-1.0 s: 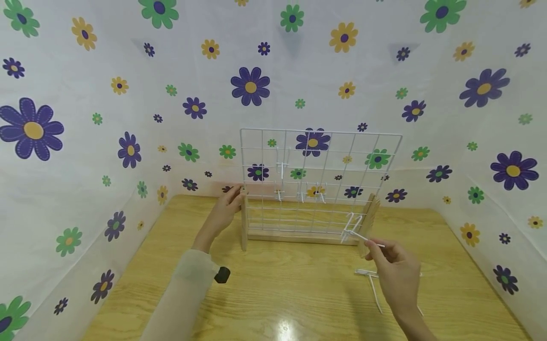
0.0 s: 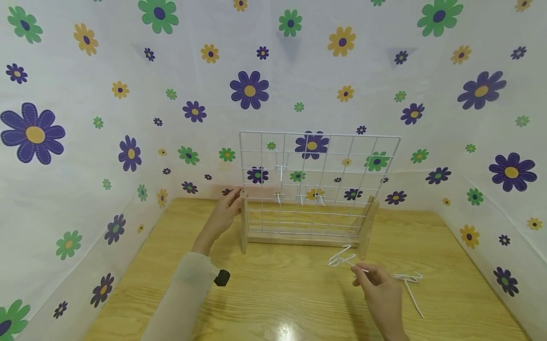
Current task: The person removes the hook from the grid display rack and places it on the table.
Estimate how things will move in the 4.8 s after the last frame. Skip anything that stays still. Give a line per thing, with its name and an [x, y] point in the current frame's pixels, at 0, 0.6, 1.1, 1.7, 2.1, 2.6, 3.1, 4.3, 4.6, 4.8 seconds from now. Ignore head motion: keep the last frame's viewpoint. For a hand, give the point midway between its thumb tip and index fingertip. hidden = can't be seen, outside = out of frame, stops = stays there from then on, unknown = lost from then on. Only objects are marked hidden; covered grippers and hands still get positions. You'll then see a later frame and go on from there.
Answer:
long white metal hook: [347, 262] [342, 271] [337, 276] [336, 277] stops
right hand: [353, 266] [347, 275] [341, 278] [338, 283] [340, 288] [340, 298] [338, 301] stops

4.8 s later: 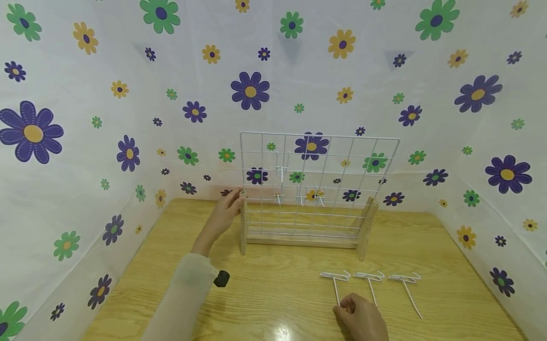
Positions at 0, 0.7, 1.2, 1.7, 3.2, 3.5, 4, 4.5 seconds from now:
long white metal hook: [281, 173] [281, 173] [281, 173] [281, 173] [281, 172] [283, 171] [288, 167] [293, 164]
right hand: [337, 304] [339, 280] [332, 242] [319, 218] [280, 179] [284, 176] [295, 171] [301, 171]

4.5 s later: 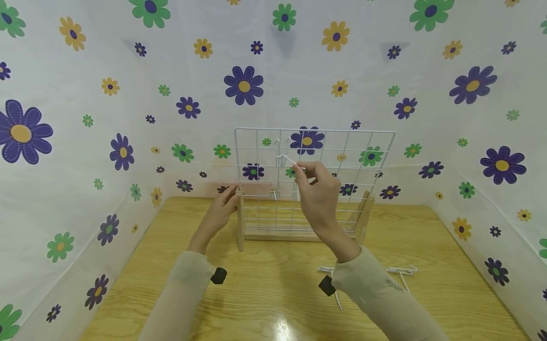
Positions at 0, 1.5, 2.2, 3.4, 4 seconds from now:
long white metal hook: [289, 160] [323, 189] [331, 216] [317, 245] [308, 257]
right hand: [297, 167] [335, 198] [342, 225] [325, 253] [315, 263]

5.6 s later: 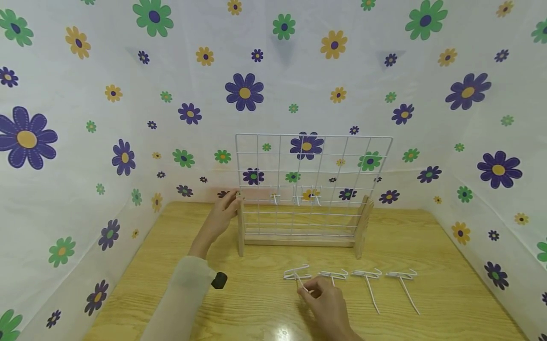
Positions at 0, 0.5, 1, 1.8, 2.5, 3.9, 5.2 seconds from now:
right hand: [301, 286] [298, 294] [299, 303] [301, 311] [301, 312] [314, 243] [318, 203]

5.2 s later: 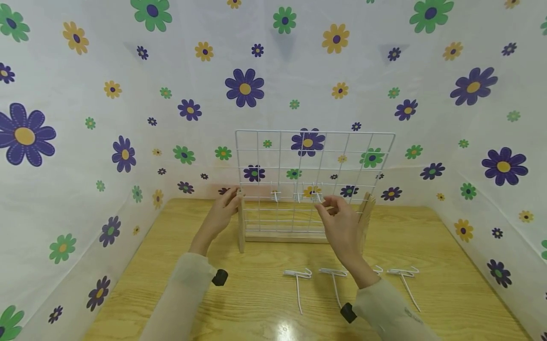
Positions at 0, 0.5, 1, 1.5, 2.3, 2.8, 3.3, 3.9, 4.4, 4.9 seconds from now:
short white metal hook: [318, 195] [318, 195] [321, 191] [324, 196] [345, 213] [358, 223] [374, 240] [388, 250] [394, 258] [398, 270]
right hand: [319, 201] [319, 200] [323, 195] [329, 200] [350, 217] [365, 230] [379, 245] [393, 255] [398, 262] [401, 271]

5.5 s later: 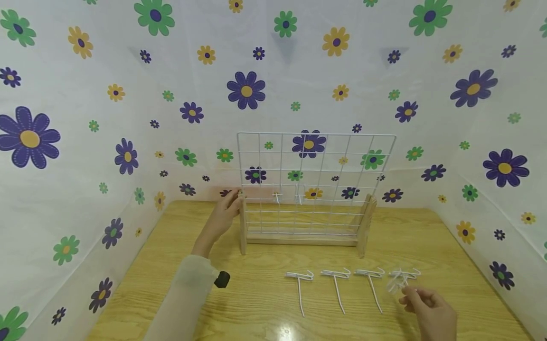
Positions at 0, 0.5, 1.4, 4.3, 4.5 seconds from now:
short white metal hook: [400, 282] [398, 291] [396, 296] stops
right hand: [401, 285] [400, 289] [400, 296] [402, 307] [402, 302]

